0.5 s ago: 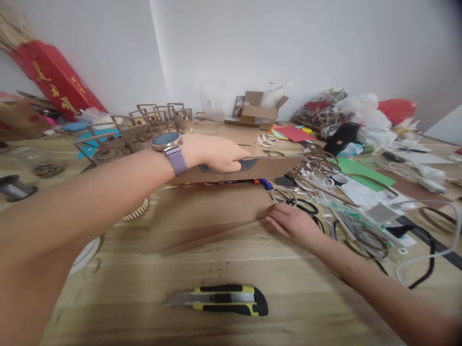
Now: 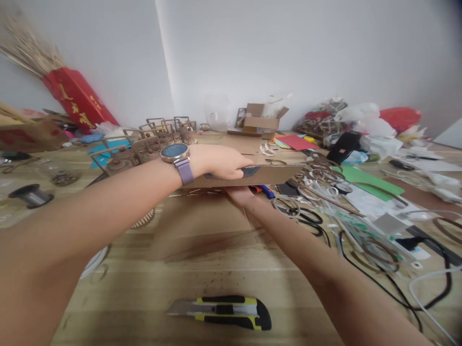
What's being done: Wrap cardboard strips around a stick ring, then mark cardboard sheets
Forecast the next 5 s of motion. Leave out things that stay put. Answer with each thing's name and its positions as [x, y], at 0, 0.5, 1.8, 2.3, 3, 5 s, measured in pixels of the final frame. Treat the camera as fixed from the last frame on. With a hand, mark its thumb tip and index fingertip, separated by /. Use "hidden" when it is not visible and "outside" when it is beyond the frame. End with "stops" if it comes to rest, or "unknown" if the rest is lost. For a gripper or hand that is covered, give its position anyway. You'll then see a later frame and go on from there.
large brown cardboard sheet: [249, 170] [251, 171] [220, 202] stops
clear pen with black grip: hidden hidden [292, 247] [289, 243] [289, 240] [317, 267]
left hand: [239, 173]/[251, 171] [239, 175]/[251, 173] [236, 257]/[251, 242] [236, 260]/[252, 243] [237, 260]/[248, 246] [234, 253]/[279, 253]
right hand: [217, 186]/[216, 178] [199, 205]/[198, 196] [288, 249]/[275, 238] [286, 248]/[273, 236] [286, 247]/[275, 236] [298, 248]/[292, 260]

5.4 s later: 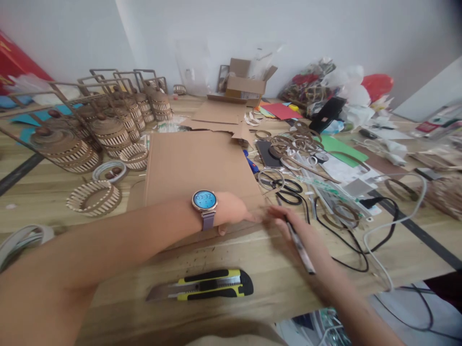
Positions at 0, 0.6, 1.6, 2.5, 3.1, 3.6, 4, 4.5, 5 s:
clear pen with black grip: [299, 245] [291, 242] [306, 235] [234, 252] [254, 255] [199, 267] [189, 266] [207, 269] [179, 271]
left hand: [220, 229]/[259, 223] [182, 233]/[216, 225] [182, 231]/[217, 226] [190, 235]/[214, 230] [169, 234]/[202, 233] [162, 240]/[193, 241] [162, 238]/[189, 243] [161, 242]/[196, 234] [169, 237]/[195, 237]
right hand: [278, 218]/[272, 210] [262, 222]/[254, 210] [271, 224]/[270, 231] [206, 246]/[202, 250] [231, 234]/[224, 226] [170, 262]/[164, 263] [161, 259]/[156, 262] [177, 259]/[174, 261] [152, 263]/[146, 264]

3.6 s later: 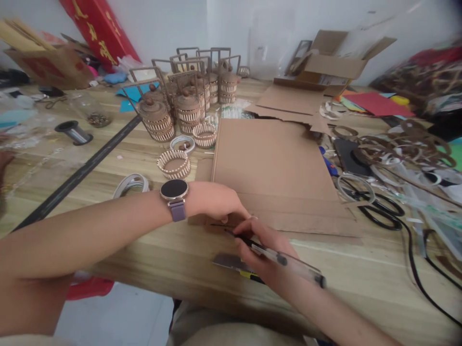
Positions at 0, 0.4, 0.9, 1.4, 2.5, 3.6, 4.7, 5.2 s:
large brown cardboard sheet: [273, 171] [273, 171] [273, 171] [273, 171] [273, 171] [273, 171] [274, 172] [287, 155]
long flat cardboard strip: [278, 221] [278, 221] [278, 221] [278, 221] [272, 214] [270, 185] stops
clear pen with black grip: [274, 256] [261, 251] [287, 262] [250, 251] [290, 242] [245, 232] [352, 261] [315, 245]
left hand: [226, 217]/[253, 227] [227, 215]/[251, 228] [224, 218]/[256, 222] [231, 216]/[256, 224] [204, 223]/[231, 217] [203, 220]/[211, 226] [230, 224]/[244, 218] [228, 181]/[243, 179]
right hand: [242, 240]/[235, 238] [231, 234]/[226, 235] [249, 239]/[245, 240] [222, 234]/[217, 233] [271, 225]/[264, 221] [217, 226]/[215, 231] [323, 238]/[313, 227] [301, 228]/[290, 219]

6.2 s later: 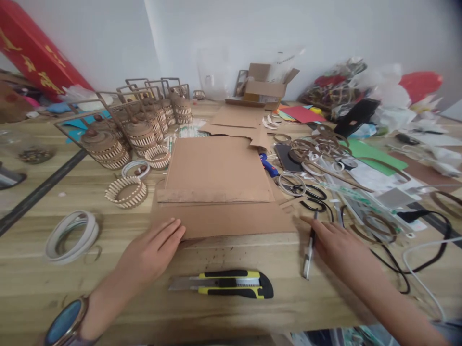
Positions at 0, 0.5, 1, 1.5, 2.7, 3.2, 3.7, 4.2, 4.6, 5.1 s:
clear pen with black grip: [310, 250] [292, 218] stops
yellow and black utility knife: [223, 284] [221, 283] [275, 248] [274, 221] [284, 166] [276, 187] [283, 253] [287, 263] [269, 231] [249, 242]
left hand: [171, 240]/[184, 229] [169, 243]/[184, 233] [176, 244]/[189, 235] [189, 240]/[198, 231] [188, 255]/[199, 243] [204, 242]/[206, 234] [211, 239]/[220, 225] [212, 239]/[220, 225] [223, 238]/[234, 222] [223, 239]/[240, 228]
right hand: [319, 233]/[303, 219] [238, 293]/[228, 266] [285, 258]/[272, 249] [274, 229]/[275, 234] [278, 172]/[279, 170] [272, 195]/[267, 192] [264, 247]/[268, 252] [277, 276]/[267, 259] [257, 235]/[266, 245] [256, 243]/[243, 238]

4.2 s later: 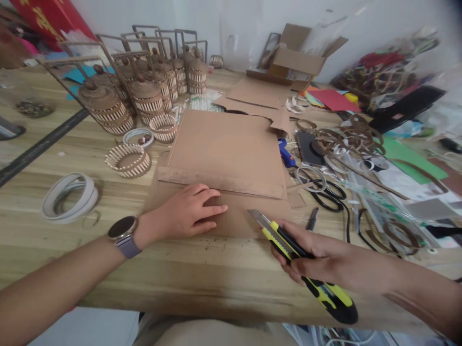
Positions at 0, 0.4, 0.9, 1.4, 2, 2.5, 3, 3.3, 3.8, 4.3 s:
yellow and black utility knife: [302, 263] [282, 225] [254, 231] [252, 232] [247, 232] [250, 233] [257, 234] [262, 234] [270, 235] hidden
left hand: [215, 222]/[225, 209] [227, 223]/[240, 209] [226, 223]/[245, 215] stops
right hand: [285, 274]/[274, 253] [266, 227]/[273, 238] [261, 233]/[247, 225] [268, 232]/[247, 223] [269, 233]/[250, 232] [280, 233]/[253, 227] unknown

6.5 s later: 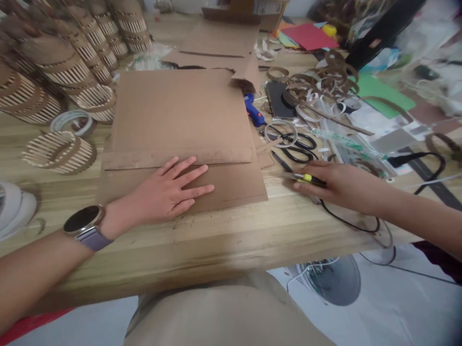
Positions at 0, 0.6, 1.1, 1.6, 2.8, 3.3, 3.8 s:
clear pen with black grip: [280, 184] [281, 164] stops
yellow and black utility knife: [295, 193] [278, 191] [234, 198] [226, 202] [298, 190] [316, 188] [319, 188]

